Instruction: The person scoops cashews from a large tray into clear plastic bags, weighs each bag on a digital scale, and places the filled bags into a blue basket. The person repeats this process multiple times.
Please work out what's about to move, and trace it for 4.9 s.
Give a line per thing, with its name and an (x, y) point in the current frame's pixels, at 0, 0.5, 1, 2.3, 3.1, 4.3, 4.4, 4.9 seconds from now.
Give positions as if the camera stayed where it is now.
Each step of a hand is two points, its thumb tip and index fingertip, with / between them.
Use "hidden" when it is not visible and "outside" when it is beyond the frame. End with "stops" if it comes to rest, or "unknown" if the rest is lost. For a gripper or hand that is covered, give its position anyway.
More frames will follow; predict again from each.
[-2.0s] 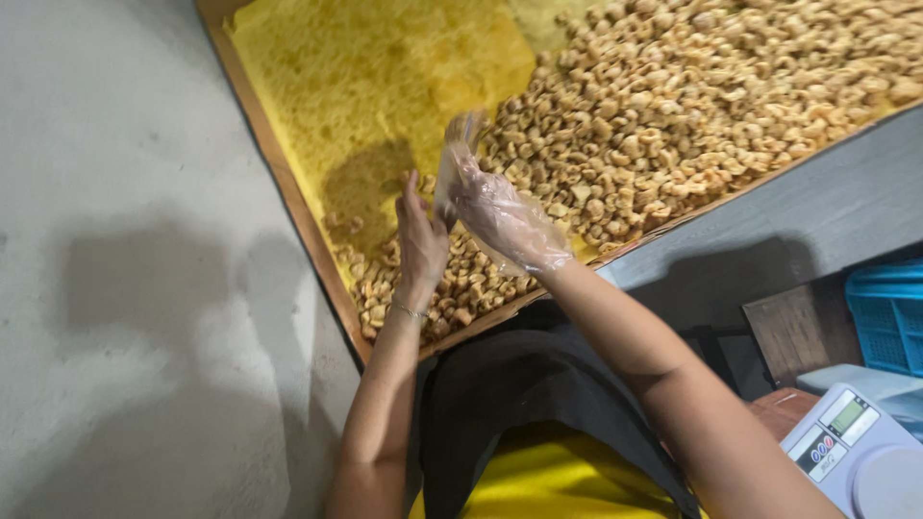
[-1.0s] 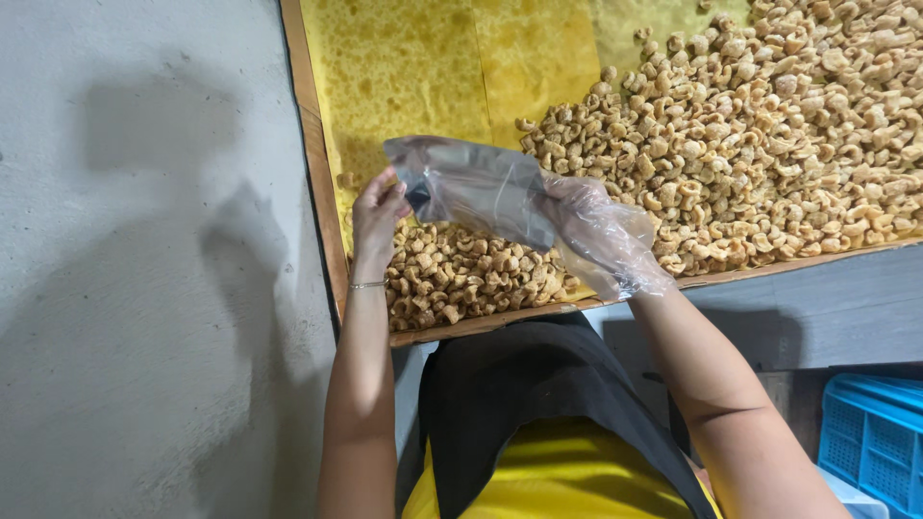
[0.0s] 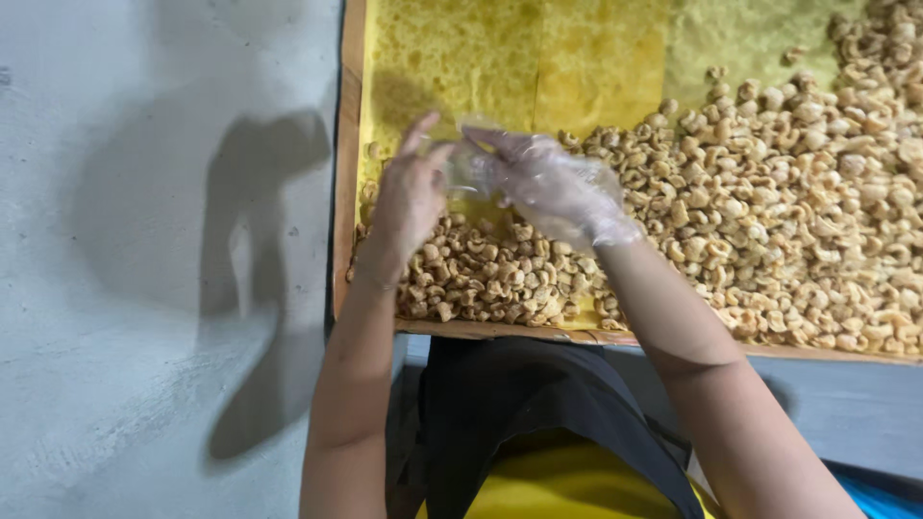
clear plastic stand-up pouch: (470, 166) (341, 126) (330, 153) (349, 156) (404, 162) (523, 178) (514, 183) (473, 205)
left hand: (427, 173)/(449, 143) (316, 162)/(312, 95) (311, 183)/(313, 119) (321, 183)/(336, 134) (381, 176)/(400, 131) (527, 211)/(495, 151) (526, 211)/(494, 151) (458, 208)/(461, 164)
right hand: (489, 165)/(473, 147) (409, 163)/(396, 149) (390, 199)/(375, 181) (430, 262)/(415, 259) (467, 201)/(470, 217) (572, 135)/(558, 117) (555, 130)/(547, 126) (575, 95)/(572, 91)

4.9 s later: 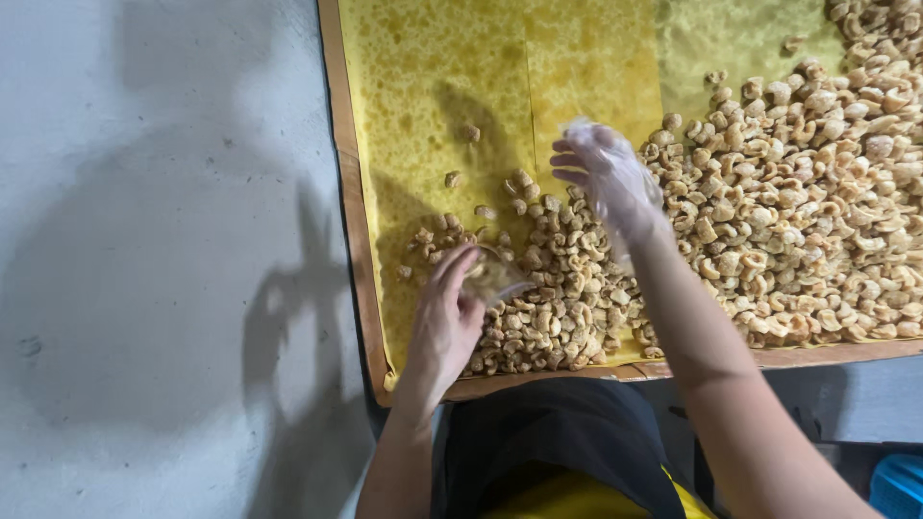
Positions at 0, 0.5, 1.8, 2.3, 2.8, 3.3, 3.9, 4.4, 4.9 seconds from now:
clear plastic stand-up pouch: (493, 278) (447, 268) (546, 247) (502, 255) (431, 287) (366, 281) (417, 314) (522, 277) (502, 291)
left hand: (479, 283)/(474, 239) (436, 290)/(430, 247) (547, 276)/(517, 224) (495, 280)/(487, 233) (414, 313)/(408, 264) (353, 323)/(340, 277) (408, 340)/(397, 288) (521, 309)/(506, 256) (490, 301)/(486, 256)
right hand: (575, 146)/(571, 139) (507, 241)/(513, 240) (581, 217)/(568, 207) (605, 188)/(610, 185) (508, 135)/(511, 126) (401, 265)/(390, 244) (502, 305)/(500, 301) (556, 272)/(545, 245) (593, 215)/(575, 197)

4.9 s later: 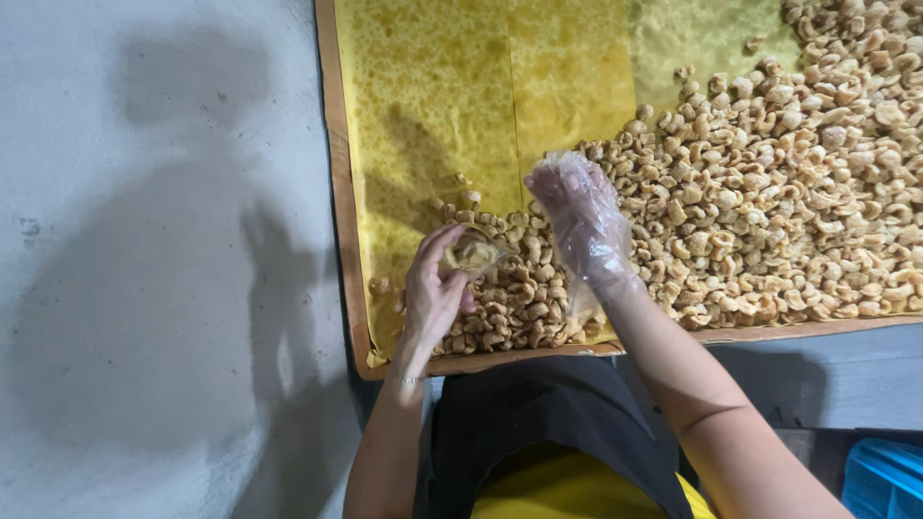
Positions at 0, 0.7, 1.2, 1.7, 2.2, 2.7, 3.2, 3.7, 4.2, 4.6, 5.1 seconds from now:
clear plastic stand-up pouch: (476, 257) (408, 263) (431, 265) (552, 237) (548, 241) (519, 239) (590, 267) outside outside outside outside
left hand: (465, 267)/(461, 223) (398, 293)/(395, 250) (425, 293)/(420, 242) (549, 254)/(537, 210) (528, 254)/(536, 215) (498, 251)/(520, 212) (559, 265)/(595, 243) outside outside outside outside
right hand: (557, 179)/(543, 166) (437, 204)/(434, 183) (501, 249)/(492, 231) (590, 229)/(588, 218) (638, 226)/(648, 212) (608, 245)/(615, 219) (689, 340)/(707, 327) outside outside outside outside

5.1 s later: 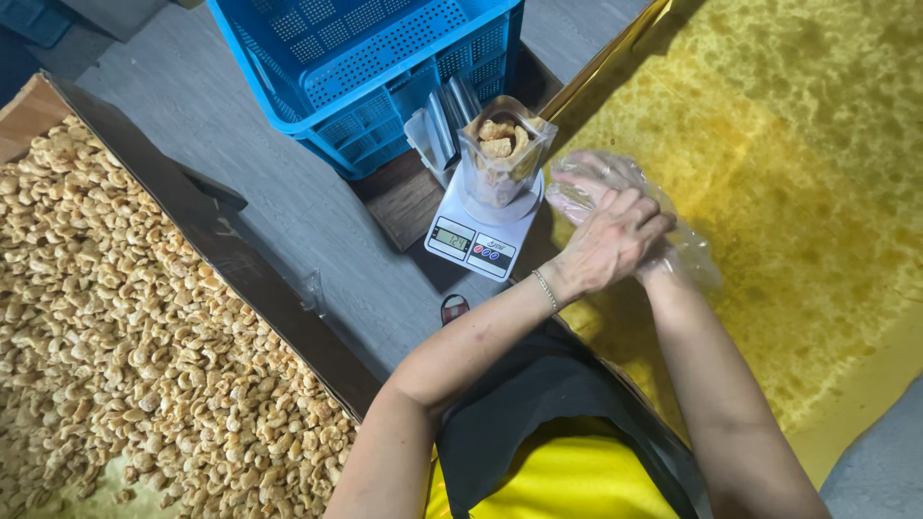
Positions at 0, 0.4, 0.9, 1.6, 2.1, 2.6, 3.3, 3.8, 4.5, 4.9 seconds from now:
clear plastic stand-up pouch: (500, 156) (500, 156) (500, 156) (504, 144) (525, 176) (511, 287) (499, 285) (496, 286) (499, 302) (488, 293)
left hand: (648, 236)/(669, 215) (561, 146)/(572, 110) (433, 147)/(414, 145) (478, 200)/(459, 136) (512, 114)/(501, 116) (484, 234)/(498, 217) (488, 232)/(473, 224) (474, 227)/(484, 226) (482, 244)/(509, 240) (469, 238)/(469, 221)
right hand: (583, 181)/(582, 149) (575, 166)/(574, 150) (573, 164)/(570, 145) (559, 160)/(555, 140) (545, 134)/(534, 110) (530, 229)/(509, 197) (508, 222)/(506, 190) (505, 237)/(490, 204) (504, 256)/(496, 217) (495, 251)/(485, 207)

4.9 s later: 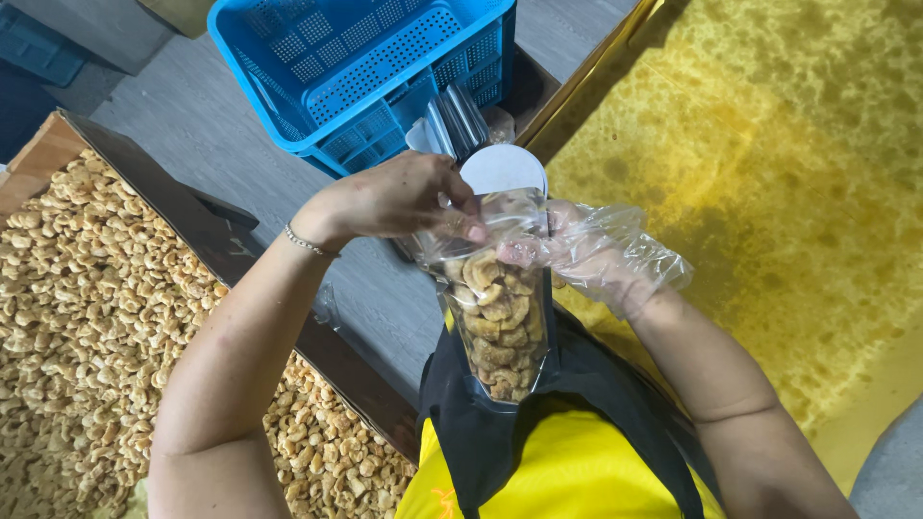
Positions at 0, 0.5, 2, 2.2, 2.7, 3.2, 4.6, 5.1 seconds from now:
clear plastic stand-up pouch: (495, 300) (505, 302) (502, 303) (505, 296) (497, 282) outside (402, 107) (382, 86)
left hand: (474, 246)/(474, 229) (468, 241)/(504, 241) (487, 241)/(466, 231) (453, 243)/(434, 234) (475, 228)/(477, 214) (292, 20)/outside (428, 91)/(428, 94) (400, 87)/(398, 108)
right hand: (500, 258)/(488, 215) (512, 251)/(503, 209) (529, 220)/(521, 217) (534, 220)/(526, 216) (501, 214)/(491, 208) outside (481, 35)/(481, 33) (479, 49)/(479, 48)

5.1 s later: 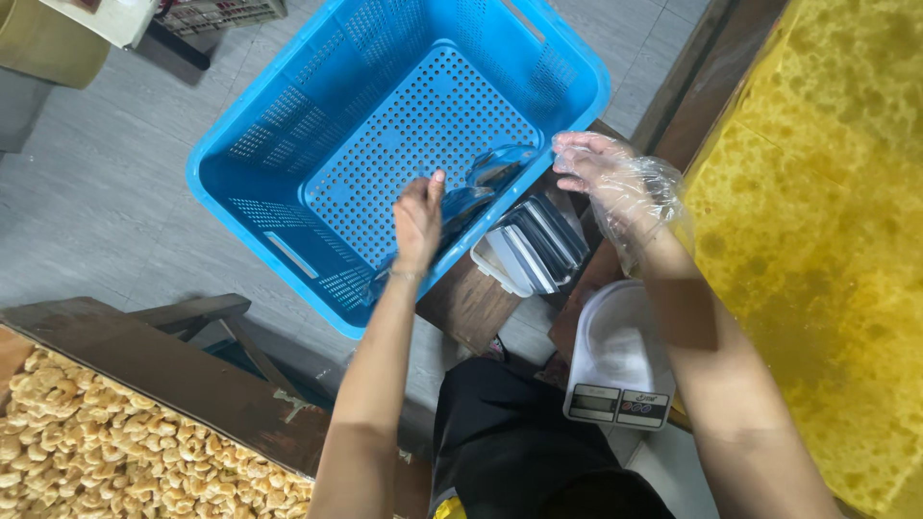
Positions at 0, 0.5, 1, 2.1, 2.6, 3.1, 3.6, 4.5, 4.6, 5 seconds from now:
clear plastic stand-up pouch: hidden (488, 241) (482, 255) outside outside outside outside outside outside outside
left hand: (445, 183)/(440, 201) (511, 241)/(496, 236) (476, 245)/(477, 243) outside outside outside outside outside outside outside
right hand: (567, 154)/(559, 144) (559, 206)/(550, 194) (612, 238)/(596, 222) outside outside outside outside outside outside outside

